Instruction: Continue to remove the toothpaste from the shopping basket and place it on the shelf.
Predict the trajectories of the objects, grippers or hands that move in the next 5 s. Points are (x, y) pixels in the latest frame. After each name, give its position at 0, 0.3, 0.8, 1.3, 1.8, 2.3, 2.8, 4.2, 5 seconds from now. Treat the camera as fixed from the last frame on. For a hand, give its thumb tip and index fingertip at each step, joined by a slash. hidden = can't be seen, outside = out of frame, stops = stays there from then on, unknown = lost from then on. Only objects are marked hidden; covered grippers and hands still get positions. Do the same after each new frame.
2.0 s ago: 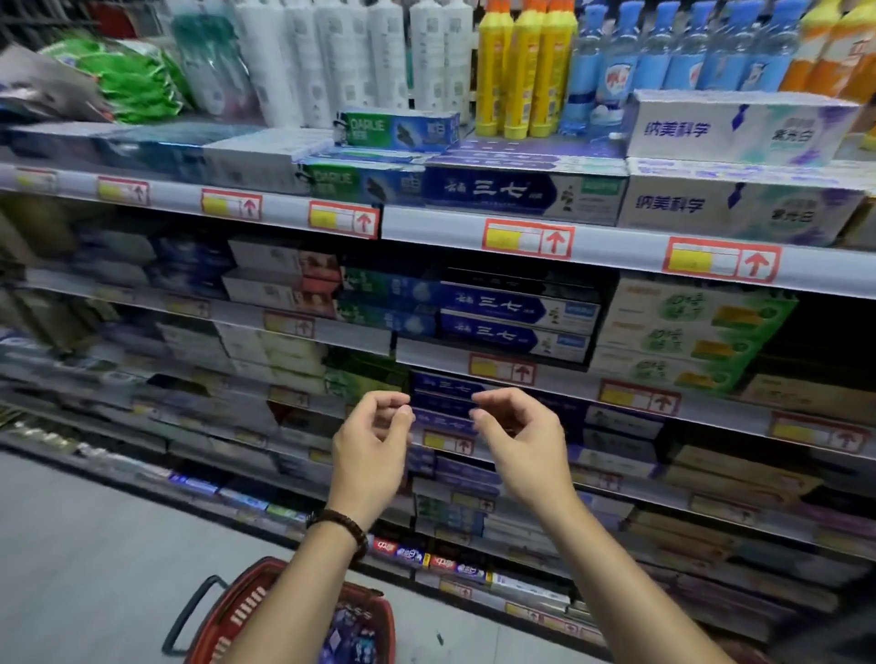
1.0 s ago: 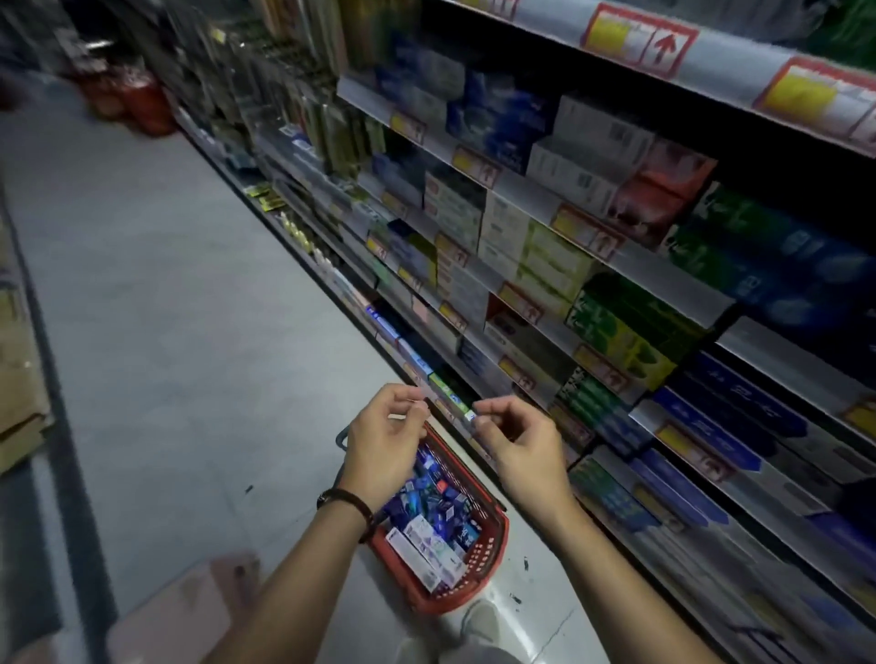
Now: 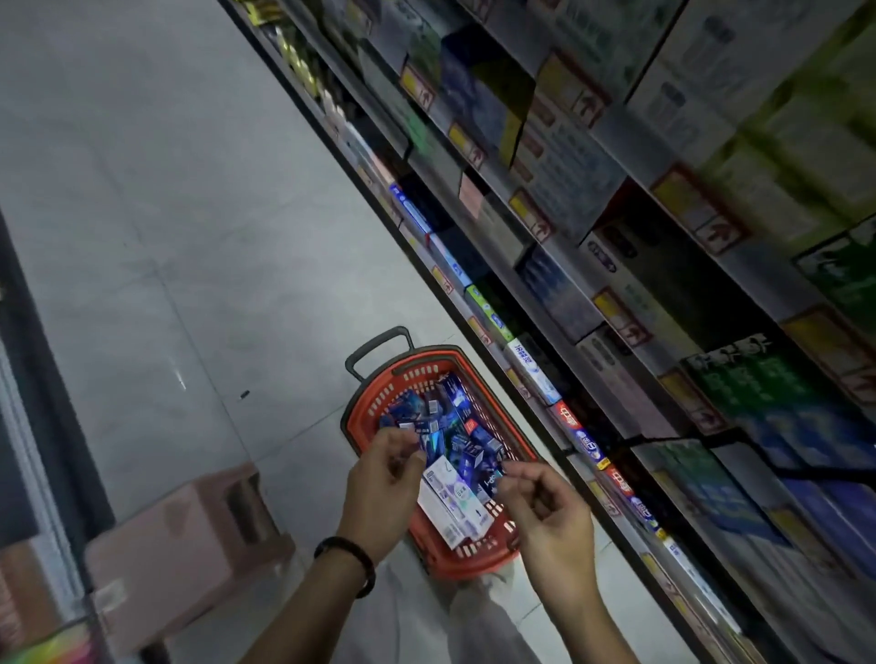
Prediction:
green and blue Darlie toothpaste box: hidden hidden (434, 422) (437, 421) (441, 430) (435, 438) (445, 448) (562, 349) outside
left hand: (419, 452)/(418, 441) (421, 453)/(422, 445) (421, 438)/(421, 429) (436, 428)/(425, 413) (432, 434)/(431, 436) (439, 457)/(433, 460) (448, 485)/(448, 477) (560, 459)/(560, 422) outside
right hand: (504, 488)/(503, 473) (477, 487)/(476, 473) (464, 471)/(465, 460) (455, 478)/(457, 469) (455, 486)/(456, 478) (457, 483)/(459, 473) (465, 481)/(465, 472) (572, 446)/(568, 416) outside

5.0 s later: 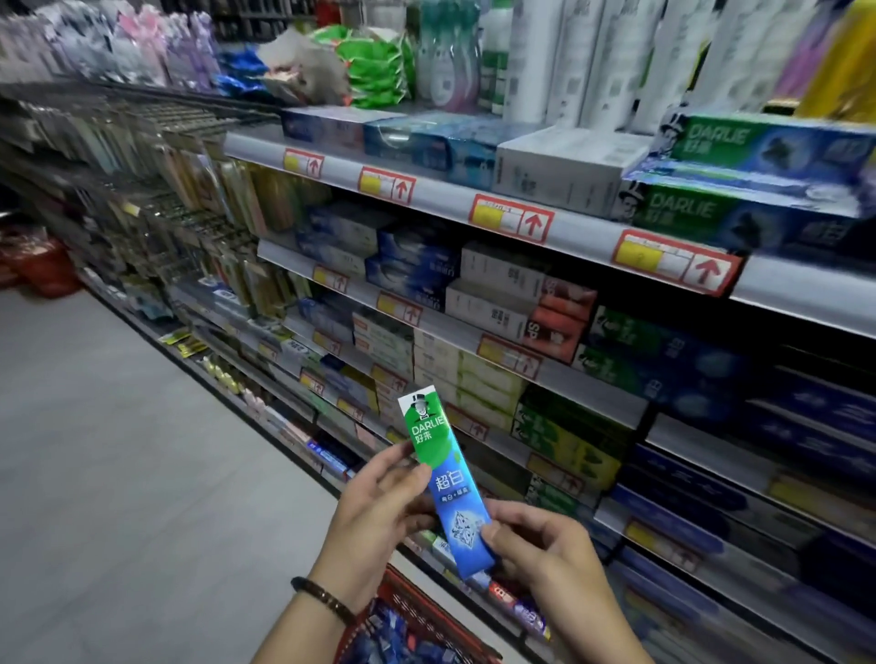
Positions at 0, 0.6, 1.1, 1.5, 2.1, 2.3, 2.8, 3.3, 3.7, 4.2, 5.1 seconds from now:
green and blue Darlie toothpaste box: (446, 479) (513, 466) (529, 448) (564, 434) (627, 416) (635, 412) (639, 391) (650, 375) (653, 373) (652, 372) (657, 363)
left hand: (429, 473)/(426, 448) (495, 465)/(503, 451) (503, 447)/(505, 431) (535, 441)/(532, 422) (558, 385)/(552, 378) (569, 390)/(554, 375) (573, 371)/(565, 353) (573, 348)/(579, 337) (587, 338)/(579, 334) (576, 343)/(568, 346) (574, 354)/(556, 355)
right hand: (478, 534)/(474, 517) (551, 512)/(548, 501) (546, 571)/(596, 508) (608, 533)/(660, 479) (702, 495)/(754, 438) (715, 480)/(759, 440) (730, 441)/(748, 422) (742, 417)/(761, 401) (750, 400)/(765, 397) (746, 404)/(752, 401) (742, 415)/(744, 415)

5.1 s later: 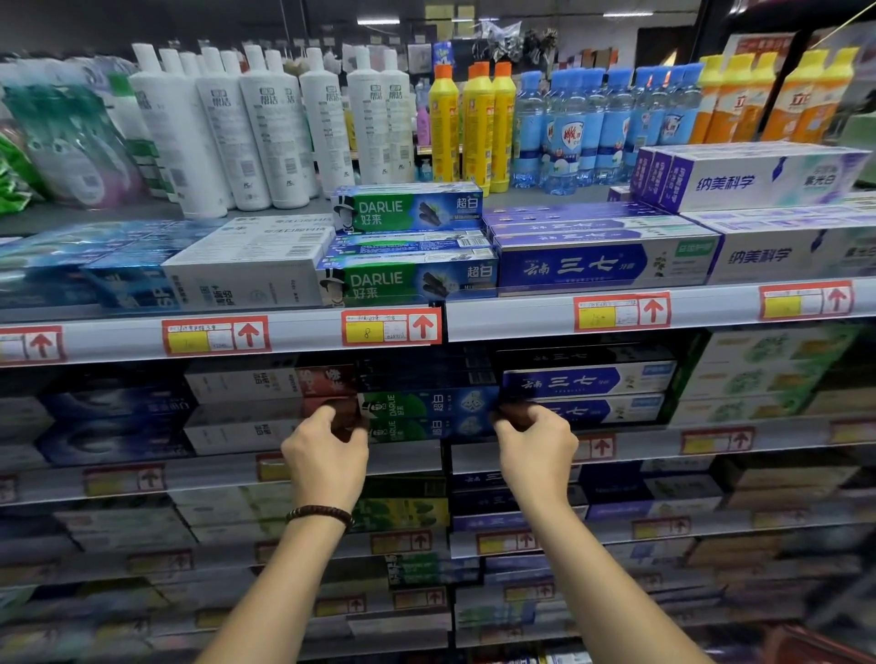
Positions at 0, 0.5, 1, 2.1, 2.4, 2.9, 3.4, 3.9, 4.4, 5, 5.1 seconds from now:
left hand: (358, 433)/(339, 449) (356, 434)/(339, 450) (353, 432)/(347, 442) (286, 561)/(291, 582) outside outside outside outside outside outside outside
right hand: (501, 417)/(502, 417) (503, 417)/(505, 415) (502, 416)/(500, 419) (369, 553)/(369, 556) (296, 655)/(297, 659) outside outside outside outside outside outside

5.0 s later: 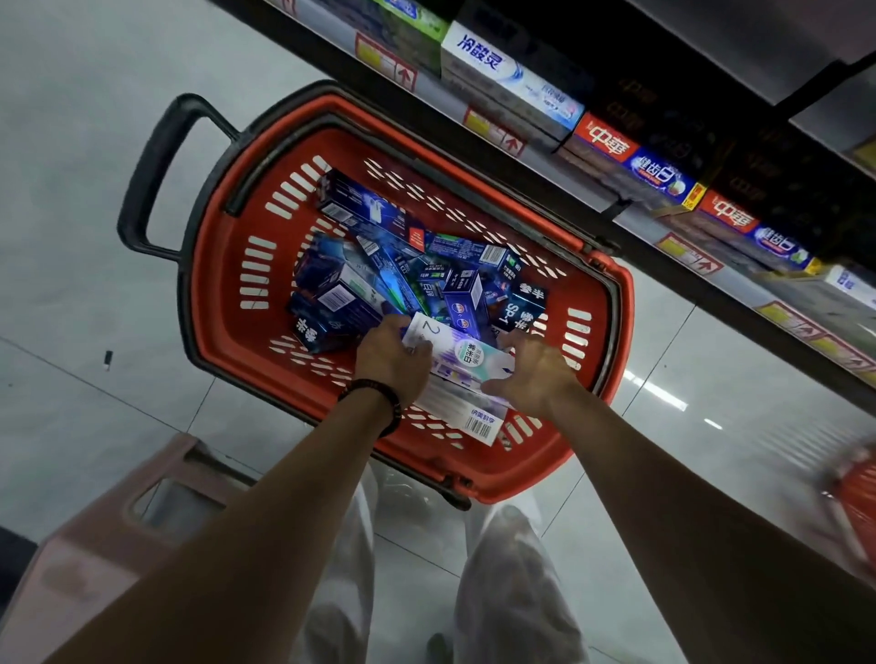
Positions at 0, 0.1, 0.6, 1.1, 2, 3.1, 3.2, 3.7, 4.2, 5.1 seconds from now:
white and purple toothpaste box: (461, 355) (459, 353) (456, 354) (453, 355) (512, 202) hidden hidden hidden hidden hidden
left hand: (421, 338)/(412, 330) (422, 345)/(415, 335) (425, 347)/(415, 334) (403, 332)/(393, 329) (287, 126)/(263, 101) unknown
right hand: (482, 388)/(501, 346) (483, 392)/(501, 347) (495, 392)/(502, 347) (495, 391)/(507, 336) (621, 329)/(673, 159) unknown

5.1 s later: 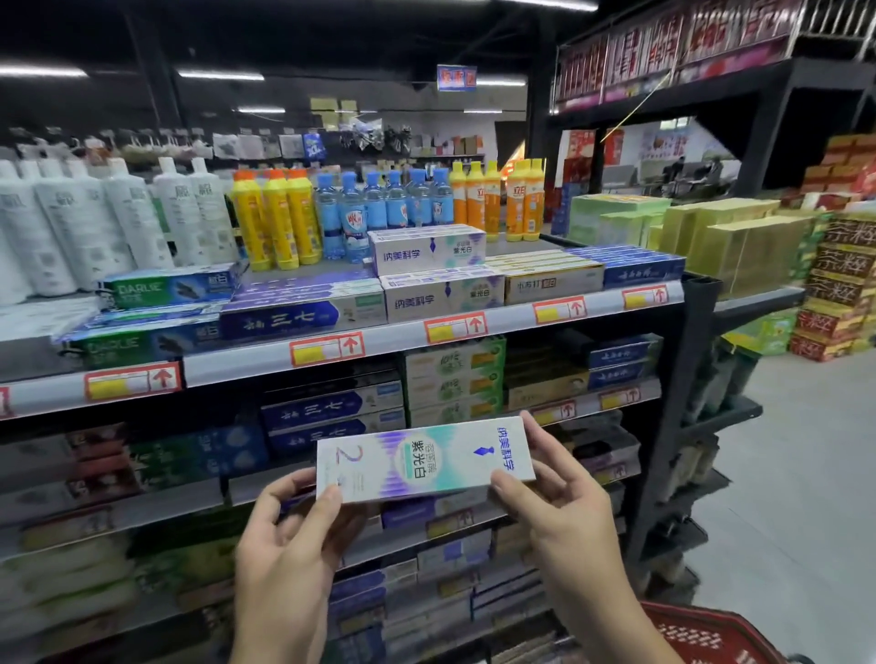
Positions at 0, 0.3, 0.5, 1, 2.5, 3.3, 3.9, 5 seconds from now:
white and purple toothpaste box: (426, 460) (455, 440) (458, 422) (437, 389) (463, 343) (460, 336) (456, 304) (449, 232)
left hand: (334, 490)/(323, 475) (370, 471)/(355, 455) (379, 460)/(367, 442) (369, 422)/(358, 393) (395, 363)/(390, 345) (400, 381)/(392, 353) (387, 333)/(372, 315) (393, 254)/(382, 234)
right hand: (497, 480)/(521, 420) (527, 455)/(533, 429) (527, 431)/(536, 412) (499, 392)/(510, 373) (537, 341)/(529, 336) (542, 329)/(533, 333) (528, 307)/(529, 292) (509, 237)/(511, 224)

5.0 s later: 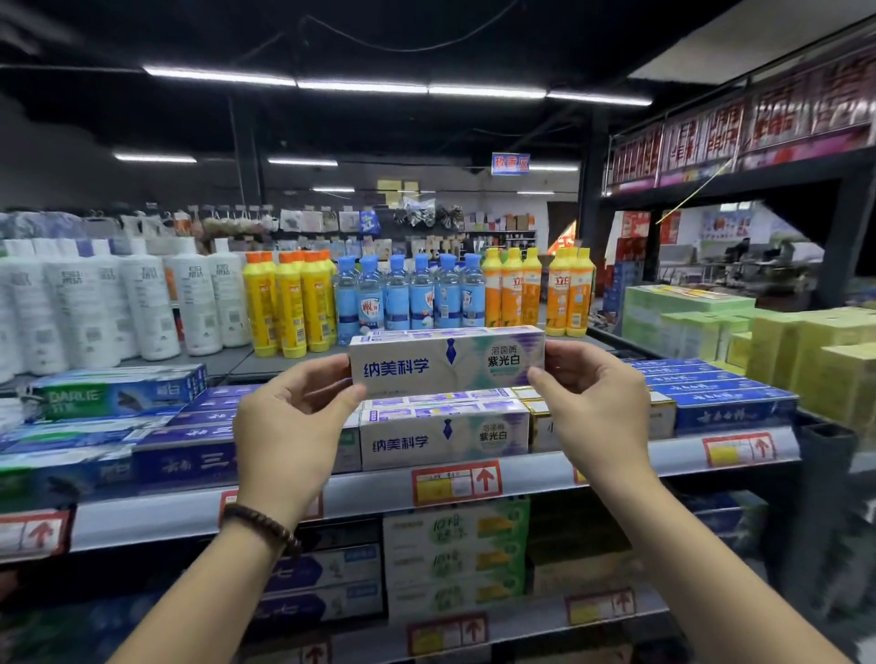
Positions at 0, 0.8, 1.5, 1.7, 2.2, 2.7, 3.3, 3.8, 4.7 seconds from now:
left hand: (363, 388)/(351, 361) (374, 390)/(361, 346) (377, 392)/(370, 354) (374, 393)/(369, 357) (370, 379)/(358, 375) (401, 442)/(391, 453) (335, 561)/(329, 570) outside outside
right hand: (534, 369)/(538, 351) (508, 375)/(514, 368) (508, 376)/(516, 370) (511, 378)/(518, 369) (515, 382)/(523, 374) (502, 452)/(507, 454) (453, 555)/(456, 548) outside outside

